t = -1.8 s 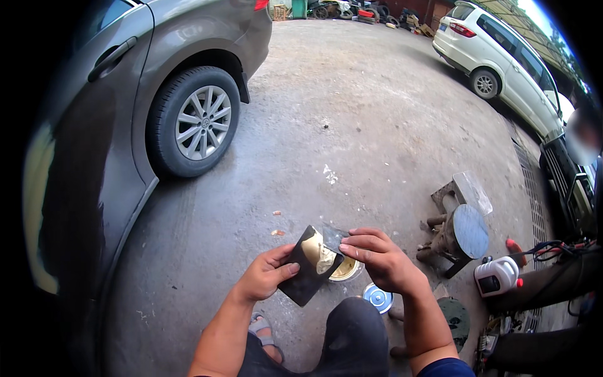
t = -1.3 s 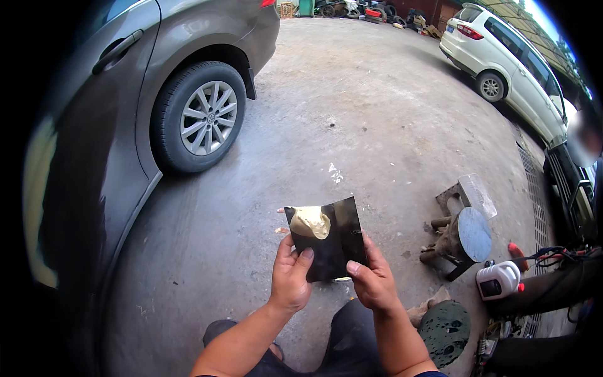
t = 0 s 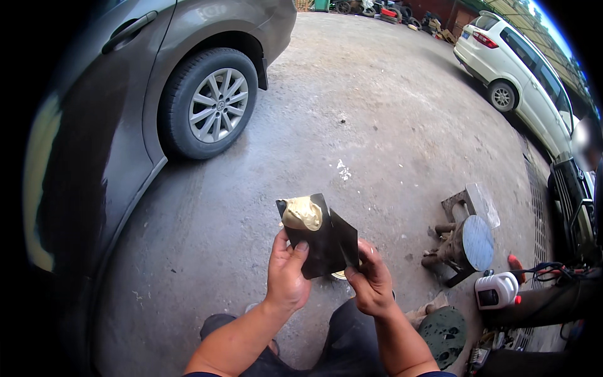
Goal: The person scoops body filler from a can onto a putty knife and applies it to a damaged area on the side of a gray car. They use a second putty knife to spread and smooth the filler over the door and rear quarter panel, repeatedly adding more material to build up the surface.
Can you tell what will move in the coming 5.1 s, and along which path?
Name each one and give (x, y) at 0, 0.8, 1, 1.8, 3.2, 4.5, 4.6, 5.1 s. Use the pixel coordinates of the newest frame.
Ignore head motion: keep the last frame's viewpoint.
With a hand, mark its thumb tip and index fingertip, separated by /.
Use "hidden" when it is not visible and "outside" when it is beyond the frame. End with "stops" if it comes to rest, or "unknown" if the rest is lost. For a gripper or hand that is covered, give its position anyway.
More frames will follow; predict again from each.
dark putty knife with filler: (311, 236) (314, 235) (314, 233) (315, 267) (332, 269) (277, 253) stops
shiny steel putty knife: (345, 239) (373, 249) (352, 255) (345, 254) (346, 239) (292, 231) (292, 229) (286, 227)
round metal can lid: (380, 299) (380, 299) (380, 299) (380, 299) (380, 299) (380, 299) (380, 299) (386, 286)
left hand: (305, 244)/(301, 222) (305, 248)/(304, 219) (309, 254)/(308, 220) (305, 265)/(316, 243) (321, 271)/(328, 248) (269, 258)/(273, 234) stops
right hand: (349, 272)/(349, 243) (380, 250)/(376, 235) (359, 258)/(364, 241) (372, 276)/(360, 266) (384, 250)/(379, 247) (379, 314)/(377, 318) (380, 313)/(379, 317) (390, 297)/(392, 299)

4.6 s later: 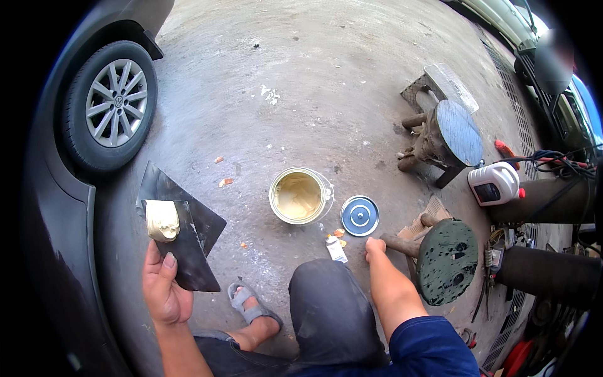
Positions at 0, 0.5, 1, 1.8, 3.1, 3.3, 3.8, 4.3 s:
dark putty knife with filler: (179, 245) (175, 243) (162, 252) (165, 251) (253, 215) (250, 214) (251, 215) (256, 213)
shiny steel putty knife: (184, 205) (175, 206) (158, 213) (168, 218) (227, 172) (224, 170) (226, 170) (231, 168)
round metal can lid: (359, 216) (363, 208) (301, 194) stops
white hardener tube: (336, 249) (336, 249) (336, 249) (331, 243) (316, 229) (291, 237) (280, 240) (279, 236)
left hand: (170, 257)/(165, 223) (166, 256)/(162, 223) (153, 263)/(149, 233) (156, 262)/(153, 233) (241, 221)/(245, 197) (239, 221)/(242, 197) (241, 223)/(243, 198) (244, 222)/(248, 199)
right hand: (369, 238)/(369, 242) (371, 219)/(375, 220) (308, 229)/(300, 220) (329, 249)/(339, 237) (329, 212)/(335, 189) (301, 220)/(309, 199) (290, 221)/(293, 189) (290, 216)/(289, 188)

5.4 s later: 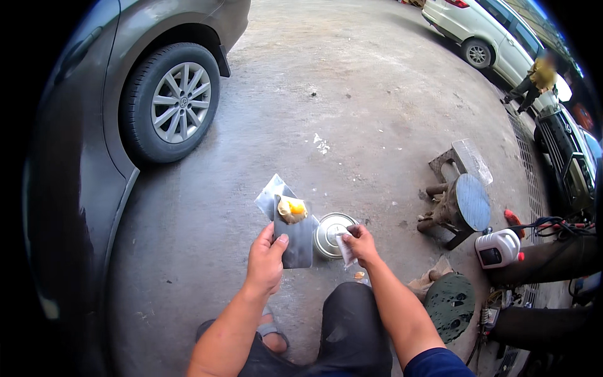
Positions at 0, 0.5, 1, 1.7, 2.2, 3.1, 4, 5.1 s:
dark putty knife with filler: (293, 232) (244, 218) outside hidden hidden hidden hidden hidden
shiny steel putty knife: (278, 199) (241, 200) (188, 368) hidden hidden hidden hidden hidden
left hand: (285, 236)/(285, 219) (236, 221)/(234, 209) unknown
right hand: (344, 236)/(346, 229) (348, 271)/(352, 279) outside unknown

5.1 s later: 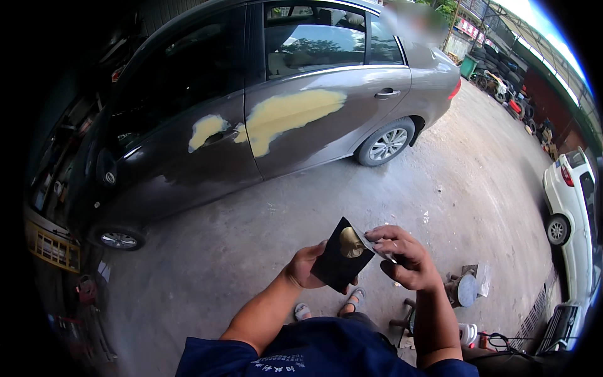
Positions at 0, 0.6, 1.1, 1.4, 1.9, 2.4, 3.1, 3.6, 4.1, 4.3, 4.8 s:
dark putty knife with filler: (342, 255) (335, 230) (344, 250) (342, 220) (341, 246) (329, 221) (337, 247) (356, 222) (343, 246) (338, 226) (330, 237)
shiny steel putty knife: (379, 250) (360, 213) (372, 220) (366, 262) (381, 240) (342, 225) (364, 219) (364, 253) (368, 230) (351, 215) (364, 224)
left hand: (320, 240)/(356, 245) (323, 230)/(337, 219) (316, 230)/(355, 231) (318, 216)/(348, 207) (322, 230)/(355, 235) (316, 219)/(334, 211) (309, 228)/(348, 230) (337, 236)/(349, 220) (319, 229)/(352, 231) (321, 220)/(342, 213) (310, 222)/(343, 222)
right hand: (390, 265)/(375, 249) (372, 244)/(360, 222) (386, 241)/(372, 226) (378, 259)/(378, 242) (390, 255)/(382, 235) (359, 246)/(348, 227) (378, 238)/(364, 223) (371, 239)/(369, 220) (381, 242)/(368, 224) (366, 244)/(356, 223) (382, 246)/(365, 229)

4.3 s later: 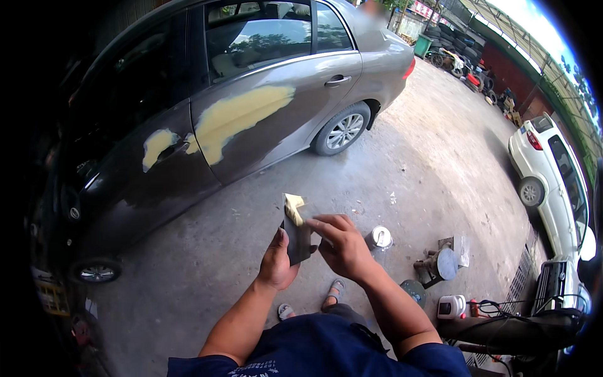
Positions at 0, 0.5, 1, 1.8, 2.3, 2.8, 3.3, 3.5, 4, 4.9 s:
dark putty knife with filler: (296, 230) (288, 243) (294, 225) (300, 260) (302, 268) (310, 257) (312, 228) (329, 227) (313, 253) (303, 252)
shiny steel putty knife: (307, 217) (321, 226) (333, 258) (335, 223) (355, 284) (349, 250) (340, 264) (341, 259) (340, 232) (331, 215)
left hand: (276, 228)/(298, 215) (265, 232)/(300, 225) (271, 227)/(298, 207) (274, 242)/(312, 245) (282, 249)/(316, 259) (289, 238)/(324, 244) (292, 231)/(318, 213) (315, 248)/(325, 222) (284, 238)/(323, 234) (271, 233)/(315, 232)
right hand: (328, 244)/(314, 224) (344, 245)/(322, 232) (344, 253)/(340, 232) (357, 240)/(347, 223) (350, 273)/(332, 260) (357, 260)/(349, 244) (352, 261)/(348, 241) (347, 245)/(344, 227) (351, 245)/(336, 228) (349, 238)/(329, 224)

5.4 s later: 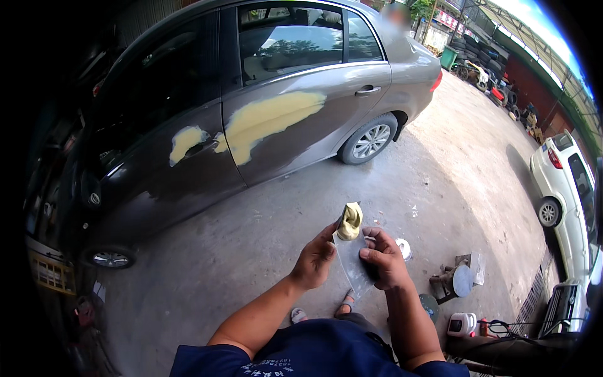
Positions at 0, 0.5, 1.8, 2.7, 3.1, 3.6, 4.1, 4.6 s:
dark putty knife with filler: (347, 226) (324, 262) (331, 228) (313, 230) (314, 239) (320, 232) (322, 262) (334, 275)
shiny steel putty knife: (355, 263) (353, 242) (348, 269) (330, 238) (348, 232) (360, 275) (359, 264) (396, 269)
left hand: (334, 245)/(345, 222) (297, 246)/(336, 248) (306, 236)/(330, 215) (299, 229)/(317, 216) (290, 229)/(325, 224) (297, 237)/(324, 214) (307, 247)/(337, 251) (311, 257)/(345, 264)
right hand: (363, 252)/(361, 231) (368, 256)/(348, 239) (359, 267)/(357, 246) (347, 257)/(335, 236) (367, 255)/(348, 240) (372, 267)/(371, 248) (392, 283)/(376, 273) (398, 267)/(392, 243)

